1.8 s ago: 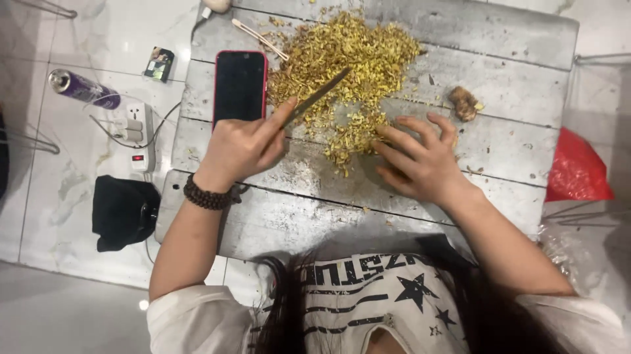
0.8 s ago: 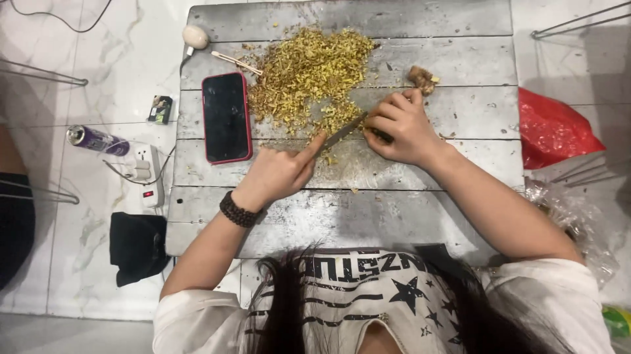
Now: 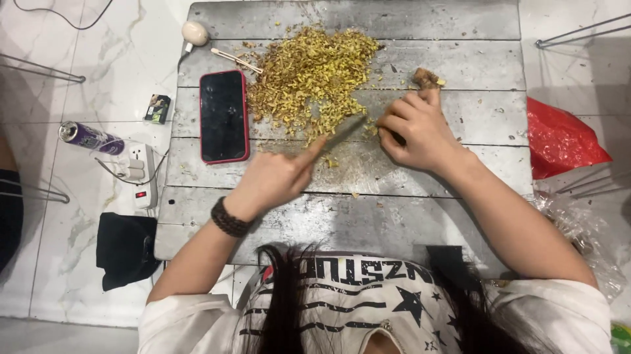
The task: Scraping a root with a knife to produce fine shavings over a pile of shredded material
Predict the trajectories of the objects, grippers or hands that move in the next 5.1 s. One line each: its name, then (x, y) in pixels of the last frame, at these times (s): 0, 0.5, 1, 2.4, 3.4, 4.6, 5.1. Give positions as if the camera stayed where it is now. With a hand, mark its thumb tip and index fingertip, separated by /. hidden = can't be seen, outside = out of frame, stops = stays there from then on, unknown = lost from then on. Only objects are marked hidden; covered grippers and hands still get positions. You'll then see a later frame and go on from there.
yellow-handled knife: (332, 141) (334, 153) (336, 148) (348, 142) (351, 143) (351, 148) (349, 148)
left hand: (308, 161)/(322, 140) (307, 175)/(326, 150) (312, 178)/(329, 144) (316, 174)/(339, 146) (319, 169)/(340, 143) (320, 176)/(340, 149) (319, 174)/(339, 150)

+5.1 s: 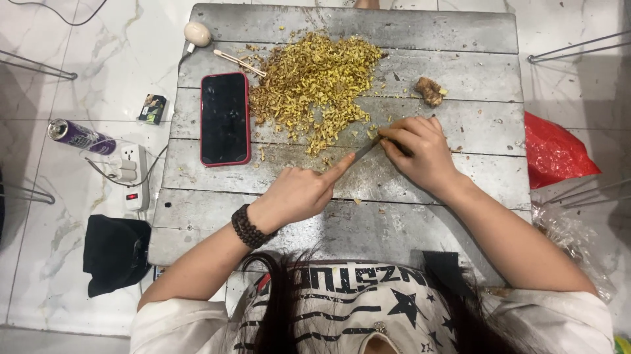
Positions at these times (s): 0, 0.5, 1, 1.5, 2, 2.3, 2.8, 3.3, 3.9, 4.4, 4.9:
yellow-handled knife: (358, 154) (359, 154) (357, 154) (360, 151) (349, 167) (353, 149) (346, 158) (347, 158) (365, 162) (348, 148) (341, 135)
left hand: (327, 179)/(347, 155) (327, 182)/(349, 157) (326, 183)/(350, 157) (326, 181)/(355, 154) (329, 186)/(350, 158) (323, 179)/(345, 150) (331, 183)/(351, 148) (338, 179)/(354, 143) (329, 184)/(354, 162) (317, 172)/(338, 153) (315, 157)/(332, 136)
right hand: (384, 141)/(380, 135) (387, 139)/(382, 138) (388, 141)/(381, 137) (394, 140)/(383, 137) (398, 140)/(384, 138) (393, 138)/(391, 128) (388, 139)/(386, 133) (392, 138)/(385, 136) (395, 134)/(389, 132) (396, 131)/(392, 128) (394, 129)/(391, 115)

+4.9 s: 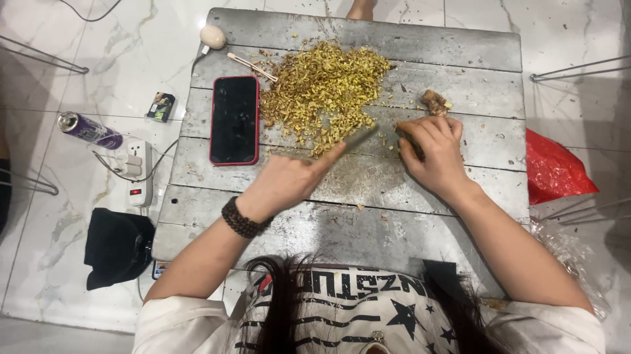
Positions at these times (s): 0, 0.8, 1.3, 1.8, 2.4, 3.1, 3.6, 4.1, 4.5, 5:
yellow-handled knife: (348, 144) (317, 152) (315, 149) (315, 148) (336, 126) (329, 128) (347, 147) (357, 158) (372, 153) (366, 156)
small ginger piece: hidden (417, 156) hidden hidden (402, 154) (390, 158) (384, 151) (385, 151) (389, 150) (391, 148)
left hand: (322, 164)/(339, 144) (302, 171)/(307, 149) (299, 166)/(307, 145) (300, 166)/(306, 147) (311, 147)/(327, 124) (305, 150)/(317, 131) (329, 164)/(337, 146) (331, 173)/(346, 157) (336, 176)/(364, 153) (328, 180)/(359, 157)
right hand: (401, 140)/(398, 126) outside/(604, 73) (364, 132)/(364, 124) (379, 127)/(373, 123) (403, 156)/(400, 154) (396, 163)/(390, 160) (384, 155)/(385, 154) (384, 151)/(385, 152) stops

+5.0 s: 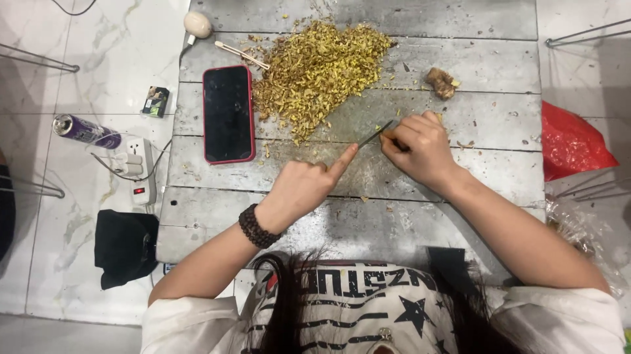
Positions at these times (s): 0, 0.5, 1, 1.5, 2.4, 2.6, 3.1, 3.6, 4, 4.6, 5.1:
yellow-handled knife: (362, 145) (359, 142) (361, 151) (359, 150) (357, 146) (357, 145) (356, 143) (349, 153) (356, 150) (340, 138) (337, 131)
left hand: (325, 171)/(355, 146) (328, 166)/(350, 142) (330, 169)/(355, 151) (323, 167)/(351, 152) (321, 162)/(350, 148) (322, 164)/(350, 149) (324, 164)/(349, 146) (333, 172)/(346, 151) (331, 170)/(347, 150) (326, 142)/(335, 129) (319, 131)/(335, 122)
right hand: (384, 137)/(387, 138) (391, 127)/(391, 119) (388, 138)/(380, 133) (386, 139)/(377, 127) (383, 140)/(378, 131) (383, 131)/(379, 129) (382, 133)/(379, 132) (380, 137)/(377, 135) (391, 128)/(387, 126) (389, 131)/(389, 132) (391, 130)/(384, 136)

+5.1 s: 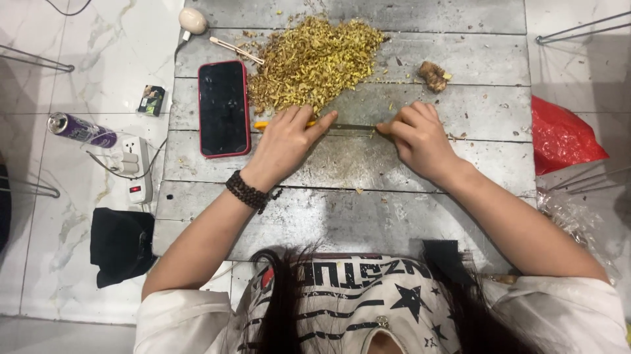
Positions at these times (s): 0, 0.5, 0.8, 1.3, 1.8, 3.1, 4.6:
yellow-handled knife: (333, 126) (332, 127) (334, 127) (332, 128) (339, 134) (316, 110) (376, 171)
small ginger piece: (382, 129) (381, 126) (380, 126) (380, 124) (380, 127) (415, 128) (374, 160)
left hand: (316, 126)/(332, 117) (314, 130)/(330, 117) (315, 129)/(330, 118) (318, 133)/(327, 121) (314, 142)/(333, 132) (295, 135)/(304, 113) (360, 184)/(371, 146)
right hand: (388, 125)/(381, 131) (388, 121)/(380, 126) (387, 119)/(381, 126) (387, 117)/(379, 123) (387, 122)/(383, 132) (412, 125)/(414, 115) (378, 157)/(377, 148)

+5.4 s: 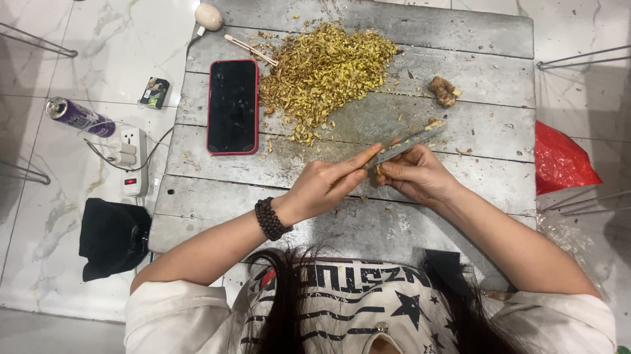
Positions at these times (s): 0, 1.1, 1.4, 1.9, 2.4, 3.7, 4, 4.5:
yellow-handled knife: (385, 156) (379, 154) (383, 172) (381, 178) (382, 174) (383, 171) (382, 174) (374, 144)
left hand: (362, 173)/(379, 146) (358, 171)/(373, 141) (364, 184)/(379, 149) (363, 186)/(380, 153) (363, 186)/(380, 152) (362, 182)/(378, 154) (364, 186)/(379, 158) (352, 163)/(368, 140)
right hand: (387, 169)/(390, 160) (385, 173)/(388, 161) (388, 171)/(387, 158) (387, 169)/(389, 160) (387, 175)/(387, 161) (384, 171)/(380, 150) (386, 175)/(377, 152) (383, 179)/(375, 157)

